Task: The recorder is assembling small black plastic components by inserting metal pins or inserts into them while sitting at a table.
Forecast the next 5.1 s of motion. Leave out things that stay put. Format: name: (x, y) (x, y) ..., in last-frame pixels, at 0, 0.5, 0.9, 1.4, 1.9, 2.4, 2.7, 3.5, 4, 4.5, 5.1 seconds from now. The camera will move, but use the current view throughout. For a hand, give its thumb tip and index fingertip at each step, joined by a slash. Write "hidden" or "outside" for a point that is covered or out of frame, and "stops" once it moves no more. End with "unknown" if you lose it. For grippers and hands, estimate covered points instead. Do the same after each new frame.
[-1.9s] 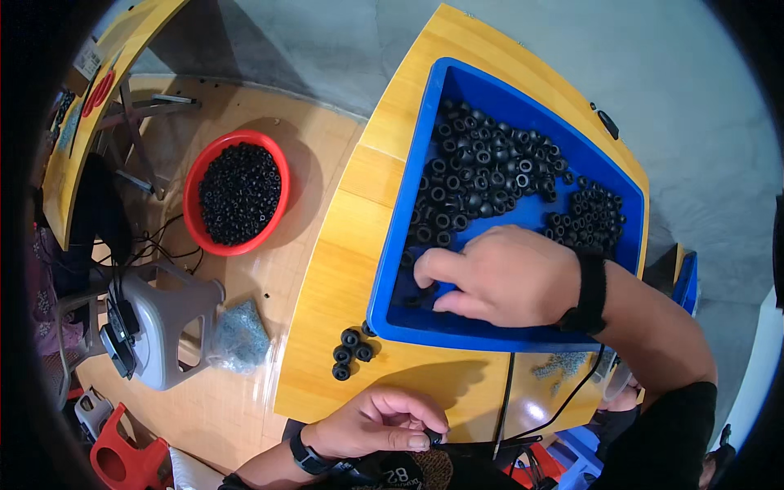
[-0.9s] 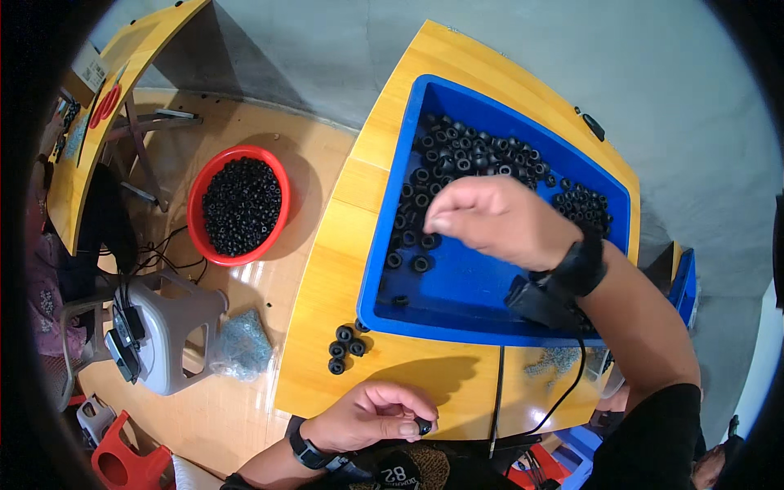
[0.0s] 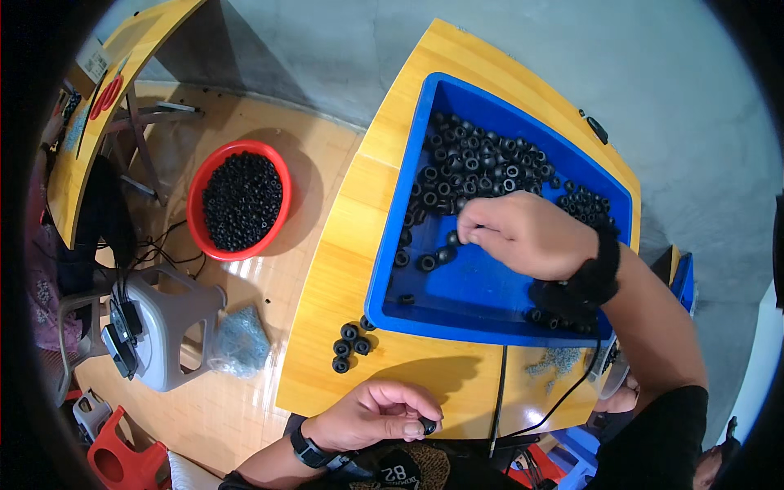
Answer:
handful of small black inserts: hidden hidden hidden hidden hidden hidden (535, 229) hidden hidden (552, 232) hidden
right hand: (472, 231)/(467, 232) (437, 226)/(435, 215) (479, 207)/(470, 199) (464, 197)/(458, 215) (459, 220)/(456, 208) (466, 217)/(463, 204) (535, 198)/(510, 221) (508, 218)/(500, 215) (468, 233)/(468, 220) (535, 202)/(532, 233) (475, 286)/(473, 279)

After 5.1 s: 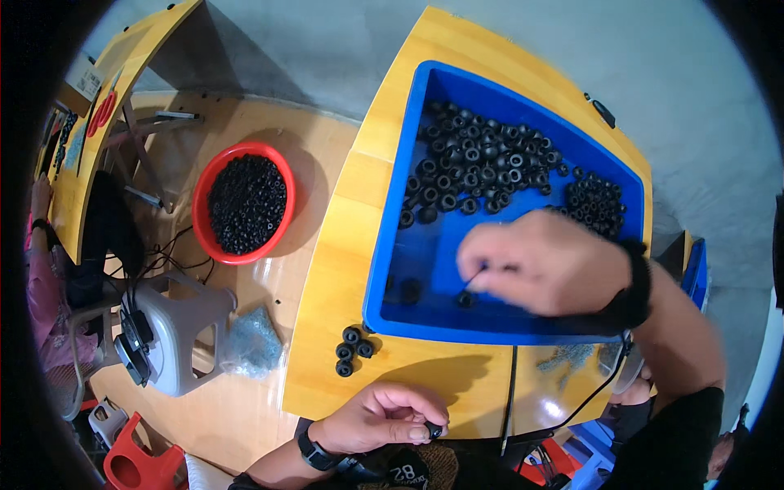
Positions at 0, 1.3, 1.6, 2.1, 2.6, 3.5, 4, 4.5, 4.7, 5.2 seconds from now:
handful of small black inserts: hidden hidden hidden hidden (526, 243) (435, 272) (424, 278) (435, 271) (442, 274) (421, 269)
right hand: (482, 284)/(479, 276) (428, 298)/(416, 291) (437, 285)/(431, 279) (440, 304)/(432, 290) (515, 238)/(493, 246) (406, 308)/(395, 291) (399, 305)/(391, 290) (414, 291)/(412, 271) (417, 298)/(409, 270) (398, 286)/(398, 267)

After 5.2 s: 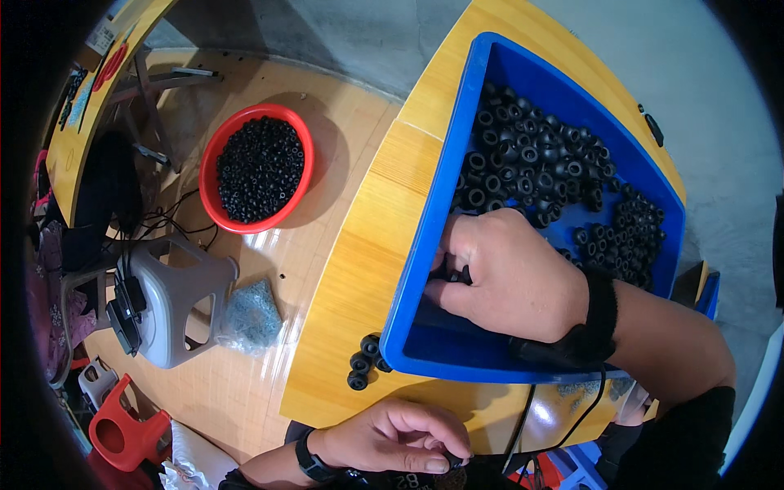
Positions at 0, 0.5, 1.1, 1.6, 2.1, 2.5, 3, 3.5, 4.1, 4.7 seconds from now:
black plastic ring: (454, 462) (453, 452) (447, 418) (486, 366) (486, 360) (487, 367) (488, 365) (488, 359) (486, 370) (431, 450)
handful of small black inserts: (459, 276) (608, 290) (491, 403) (481, 379) (488, 372) (496, 376) (491, 401) stops
left hand: (435, 469)/(464, 456) (436, 459)/(459, 447) (423, 423)/(446, 405) (470, 378)/(474, 351) (473, 369)/(479, 346) (474, 373)/(482, 352) (477, 371)/(484, 352) (479, 366)/(484, 347) (476, 377)/(482, 357) (409, 457)/(431, 438)
right hand: (430, 293)/(432, 269) (548, 328)/(551, 304) (470, 400)/(482, 386) (463, 372)/(479, 363) (470, 366)/(486, 354) (478, 369)/(490, 355) (517, 371)/(493, 354) (481, 433)/(508, 399) (509, 407)/(516, 400) (512, 431)/(516, 424)

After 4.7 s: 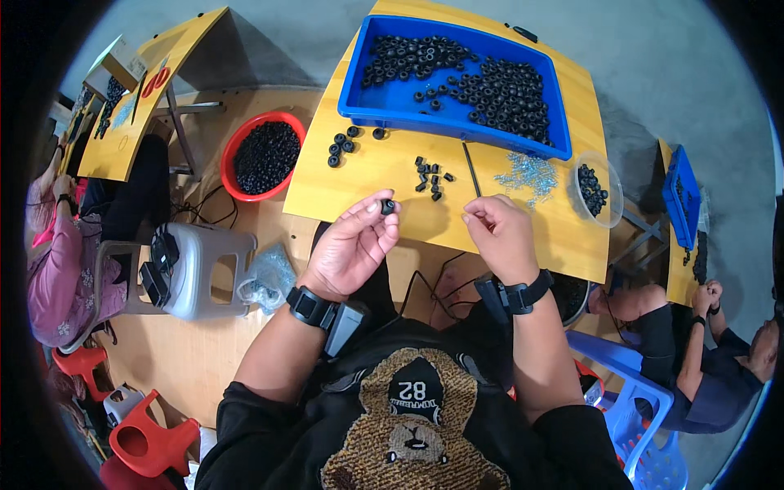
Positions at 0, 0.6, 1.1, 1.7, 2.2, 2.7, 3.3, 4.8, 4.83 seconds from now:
black plastic ring: (387, 207) (395, 246) (378, 235) (416, 255) (428, 288) (425, 287) (424, 285) (421, 298) (420, 298)
small black insert: hidden (448, 176) (448, 175) (459, 240) (445, 293) (432, 297) (431, 295) (428, 307) (427, 307)
left hand: (370, 210)/(385, 196) (379, 247)/(393, 234) (363, 236)/(376, 225) (400, 257)/(413, 242) (409, 290)/(423, 272) (409, 291)/(422, 273) (409, 288)/(421, 271) (406, 304)/(417, 281) (406, 305)/(417, 282)
right hand: (469, 221)/(469, 213) (477, 224)/(475, 221) (452, 181)/(449, 175) (460, 243)/(455, 227) (447, 302)/(444, 280) (440, 301)/(436, 289) (440, 300)/(435, 288) (434, 311)/(432, 301) (434, 312)/(432, 300)

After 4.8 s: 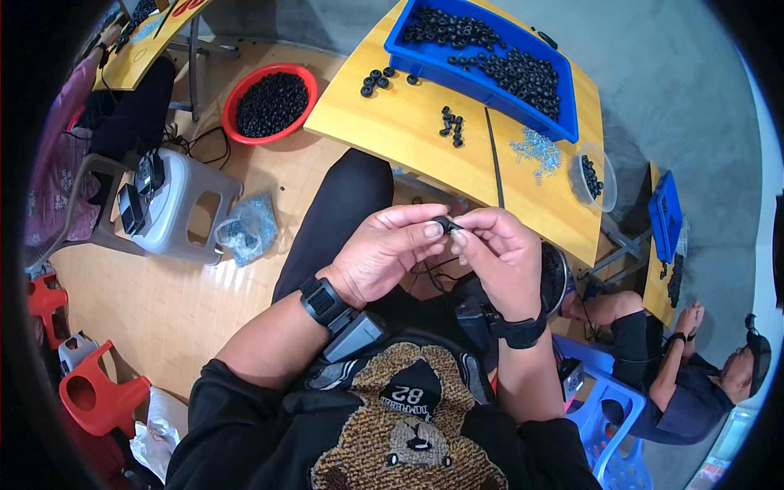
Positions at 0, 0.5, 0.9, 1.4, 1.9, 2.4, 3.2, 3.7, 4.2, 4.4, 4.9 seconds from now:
black plastic ring: (441, 225) (444, 226) (443, 222) (442, 214) (442, 216) (446, 219) (445, 225) (444, 227) (449, 246) (447, 253) (443, 262)
left hand: (426, 229)/(439, 209) (428, 231)/(443, 212) (430, 227)/(444, 208) (426, 217)/(440, 200) (426, 218)/(442, 201) (430, 224)/(444, 204) (432, 232)/(445, 209) (433, 230)/(428, 203) (436, 246)/(430, 219) (440, 257)/(438, 227) (440, 269)/(437, 236)
right hand: (456, 239)/(456, 226) (456, 241)/(456, 226) (455, 238)/(457, 227) (454, 228)/(453, 219) (456, 228)/(458, 214) (460, 233)/(461, 221) (458, 239)/(462, 227) (459, 239)/(457, 213) (453, 268)/(433, 236) (451, 273)/(437, 245) (446, 283)/(433, 255)

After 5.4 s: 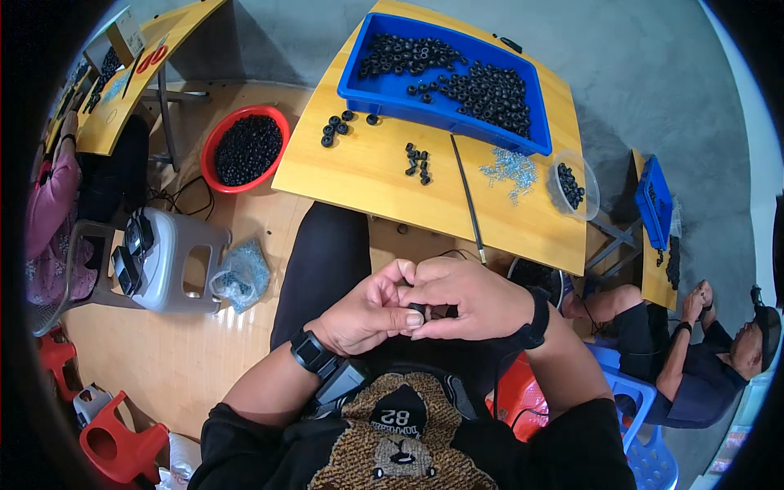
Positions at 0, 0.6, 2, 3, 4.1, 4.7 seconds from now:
left hand: (413, 322)/(413, 282) (406, 319)/(418, 295) (403, 302)/(408, 277) (391, 264)/(392, 257) (371, 151)/(372, 140) (381, 112)/(378, 96)
right hand: (420, 339)/(397, 304) (422, 350)/(408, 322) (404, 321)/(401, 300) (572, 194)/(578, 185) (477, 128)/(481, 125) (485, 139)/(486, 131)

